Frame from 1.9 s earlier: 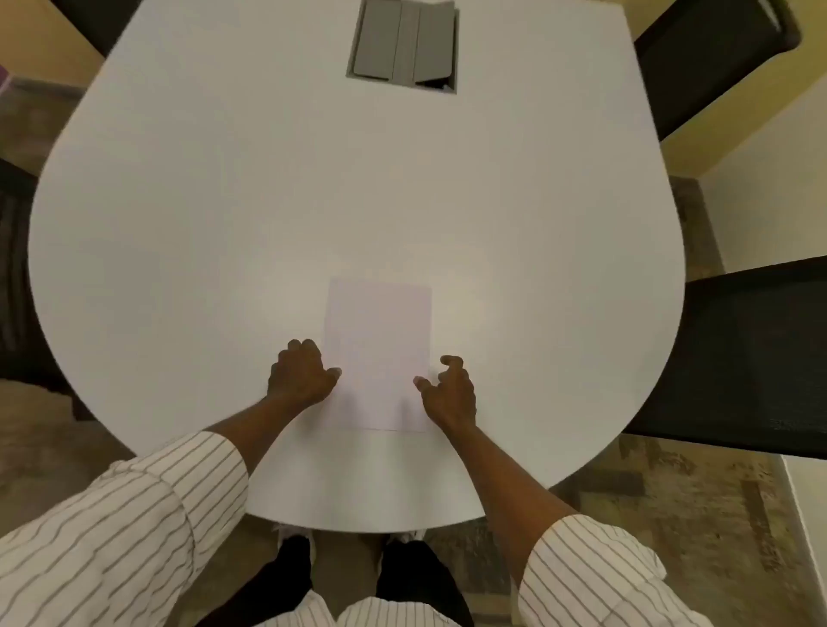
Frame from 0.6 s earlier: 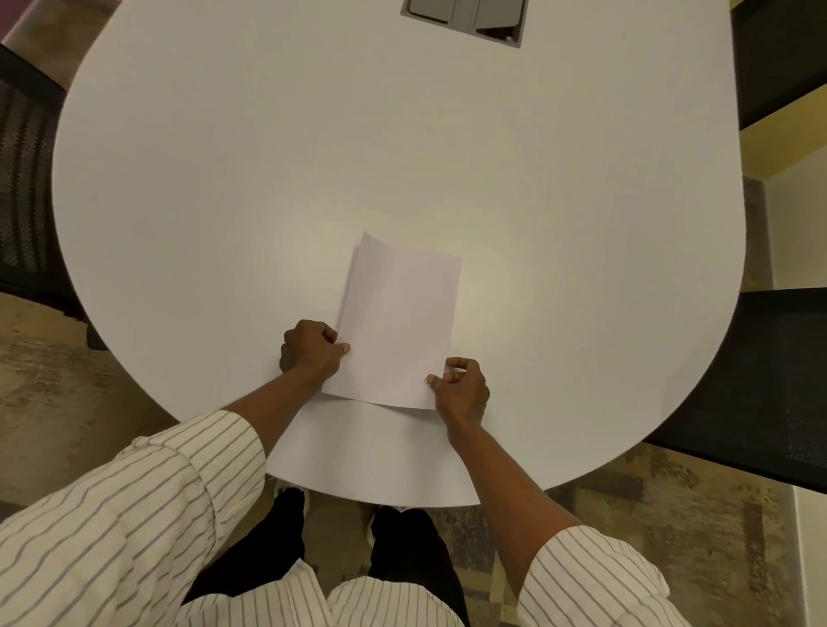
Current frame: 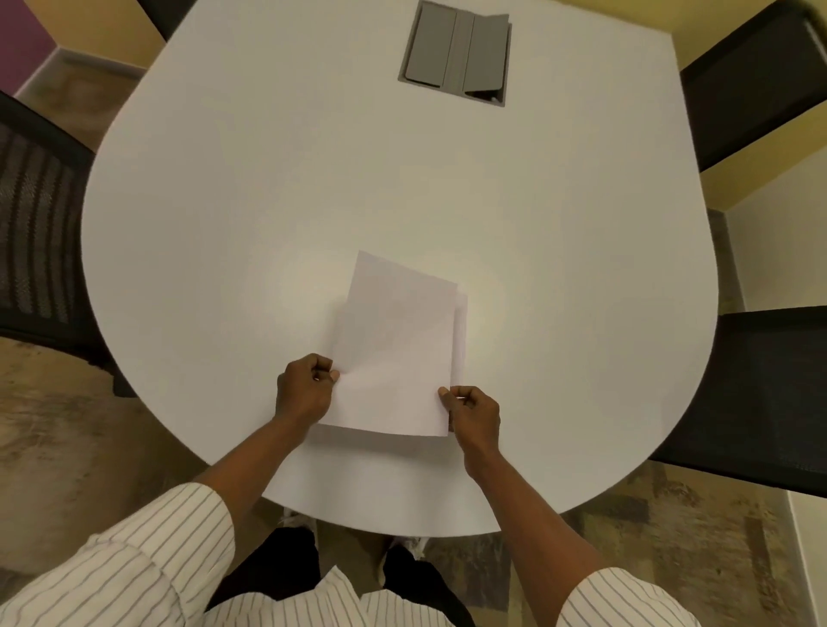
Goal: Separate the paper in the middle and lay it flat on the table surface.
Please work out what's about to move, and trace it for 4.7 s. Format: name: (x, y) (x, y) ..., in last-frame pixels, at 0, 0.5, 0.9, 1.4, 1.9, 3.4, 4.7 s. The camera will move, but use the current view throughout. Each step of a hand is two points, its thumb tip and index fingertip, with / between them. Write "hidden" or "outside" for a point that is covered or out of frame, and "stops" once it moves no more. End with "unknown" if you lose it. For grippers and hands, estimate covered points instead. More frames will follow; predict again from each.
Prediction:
white paper sheet: (395, 349) (333, 346) (305, 348) (304, 348) (246, 282) (220, 227) (212, 232)
left hand: (331, 374)/(331, 370) (264, 350)/(259, 359) (236, 354)/(228, 354) (237, 349)/(229, 350) (178, 260)/(172, 262) (171, 188)/(174, 186) (219, 212)/(205, 204)
right hand: (443, 389)/(446, 396) (376, 369)/(380, 368) (351, 368)/(353, 372) (347, 373)/(351, 379) (272, 316)/(278, 324) (195, 258)/(200, 276) (249, 277)/(249, 287)

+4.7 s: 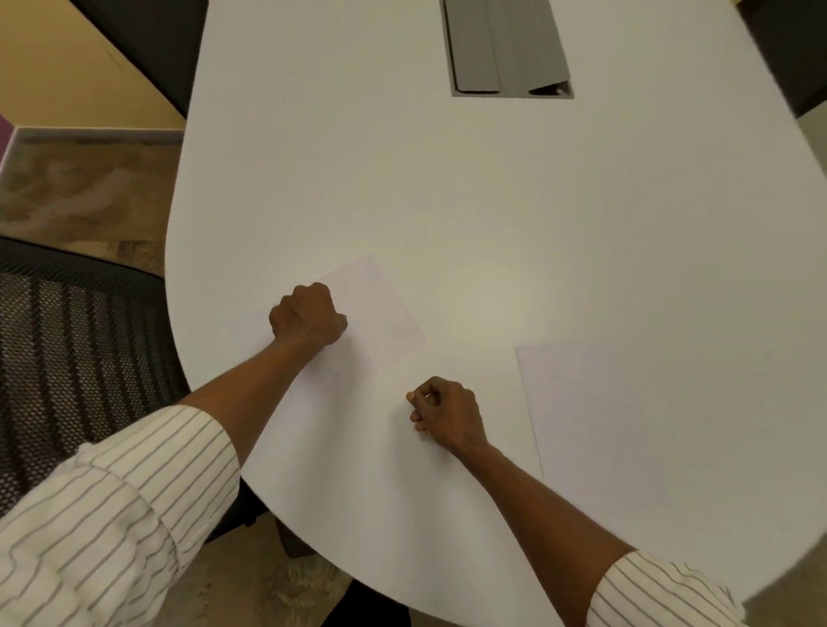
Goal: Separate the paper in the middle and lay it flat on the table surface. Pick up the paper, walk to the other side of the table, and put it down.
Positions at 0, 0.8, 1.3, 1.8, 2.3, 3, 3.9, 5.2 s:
white paper sheet: (589, 427) (589, 427) (589, 427) (594, 426) (594, 428) (614, 428) (434, 616) outside
left hand: (339, 319)/(317, 312) (557, 446)/(520, 442) (582, 450)/(535, 450) (575, 453)/(552, 453) (561, 445)/(552, 454) (586, 465)/(589, 462) outside outside
right hand: (411, 395)/(414, 406) (637, 425)/(638, 429) (642, 436)/(655, 421) (647, 438)/(655, 422) (649, 433)/(656, 424) (669, 426)/(672, 420) (493, 568)/(498, 566) outside

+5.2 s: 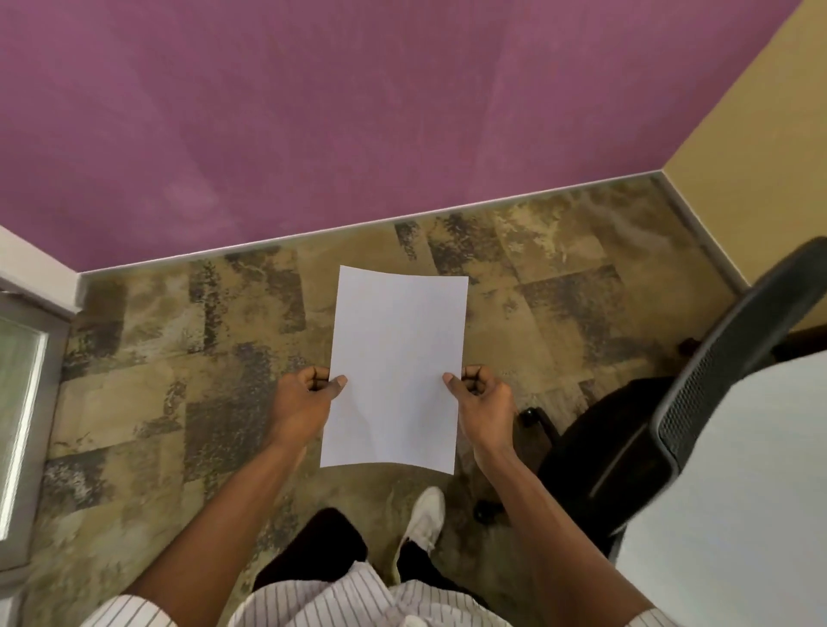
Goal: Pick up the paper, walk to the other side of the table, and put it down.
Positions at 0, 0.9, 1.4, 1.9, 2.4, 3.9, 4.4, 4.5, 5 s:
white paper sheet: (395, 370) (456, 164) (568, 146) (685, 146) outside outside outside outside outside
left hand: (343, 376)/(341, 384) (425, 150)/(418, 154) (539, 133)/(532, 133) (666, 127)/(659, 129) (818, 123)/(809, 122) outside outside outside outside
right hand: (450, 374)/(453, 382) (491, 191)/(488, 198) (594, 179)/(591, 182) (701, 180)/(696, 185) outside/(825, 183) outside outside outside outside

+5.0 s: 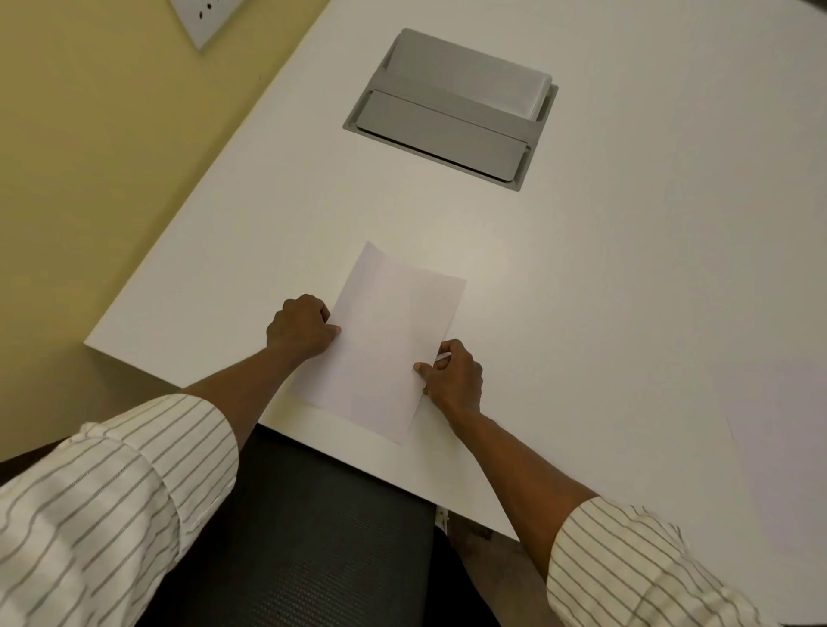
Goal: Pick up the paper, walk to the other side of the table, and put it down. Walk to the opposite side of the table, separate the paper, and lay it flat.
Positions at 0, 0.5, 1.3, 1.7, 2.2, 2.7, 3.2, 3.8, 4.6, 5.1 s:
left hand: (335, 331)/(325, 332) (330, 336)/(308, 323) (332, 335)/(304, 320) (331, 324)/(302, 317) (415, 363)/(388, 356) (540, 527)/(505, 492) outside outside outside outside
right hand: (416, 365)/(434, 356) (415, 360)/(447, 347) (417, 367)/(442, 351) (419, 364)/(440, 353) (455, 399)/(463, 400) (570, 551)/(583, 539) outside outside outside outside

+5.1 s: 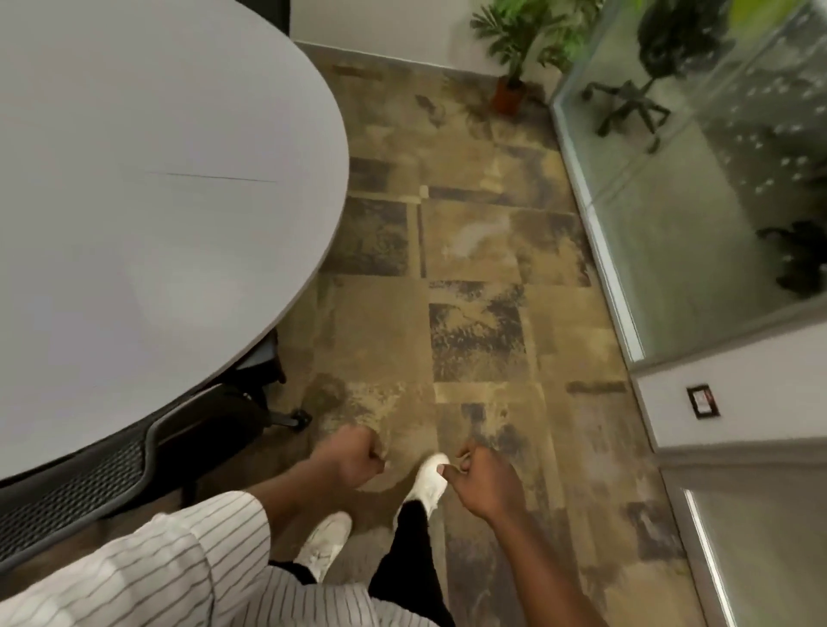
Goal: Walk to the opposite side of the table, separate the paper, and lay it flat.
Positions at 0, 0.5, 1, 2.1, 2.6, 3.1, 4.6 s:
white paper sheet: (207, 142) (207, 142) (207, 142) (207, 142) (207, 142) (207, 142) (233, 132)
left hand: (384, 463)/(363, 469) (397, 333)/(381, 343) (358, 246)/(344, 258) (271, 145)/(274, 157) (246, 149)/(248, 167) (240, 151)/(245, 177) (247, 151)/(245, 158)
right hand: (437, 467)/(454, 457) (441, 306)/(446, 291) (391, 219)/(392, 208) (283, 98)/(277, 94) (245, 94)/(239, 89) (249, 115)/(243, 108) (245, 99)/(242, 93)

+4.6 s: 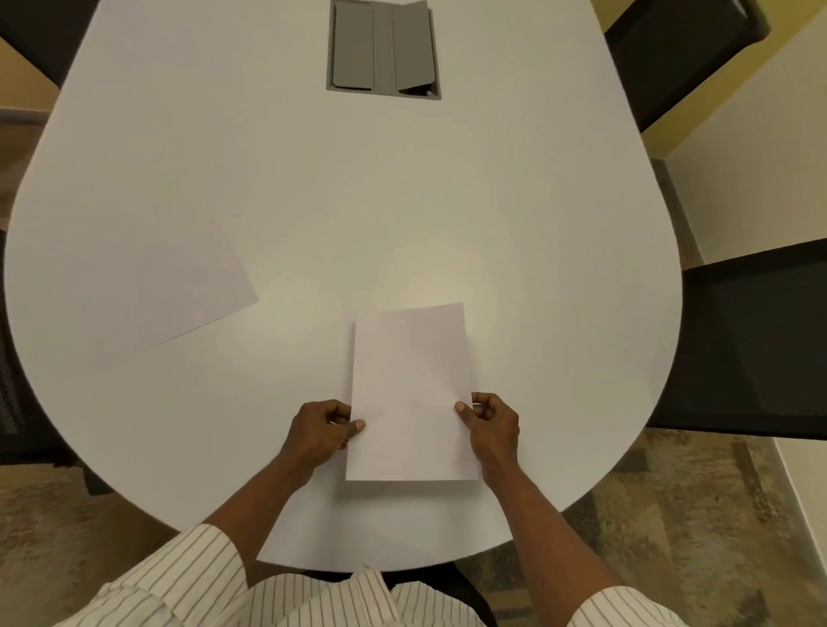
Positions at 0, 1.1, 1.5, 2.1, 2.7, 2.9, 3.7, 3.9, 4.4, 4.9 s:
white paper sheet: (411, 394) (556, 412) (571, 394) (593, 326) (595, 289) (593, 290) (586, 299) stops
left hand: (363, 425)/(357, 422) (511, 428)/(505, 436) (534, 408)/(530, 421) (567, 355)/(562, 370) (582, 314)/(578, 325) (581, 313)/(574, 324) (571, 324)/(559, 339) (570, 324)/(558, 341) (573, 327)/(556, 342) (559, 337)/(540, 355)
right hand: (457, 406)/(467, 400) (603, 391)/(605, 391) (611, 368)/(618, 371) (623, 290)/(626, 288) (617, 263)/(618, 262) (613, 263)/(613, 262) (608, 274)/(604, 264) (605, 274)/(605, 263) (604, 271)/(605, 262) (606, 264)/(603, 257)

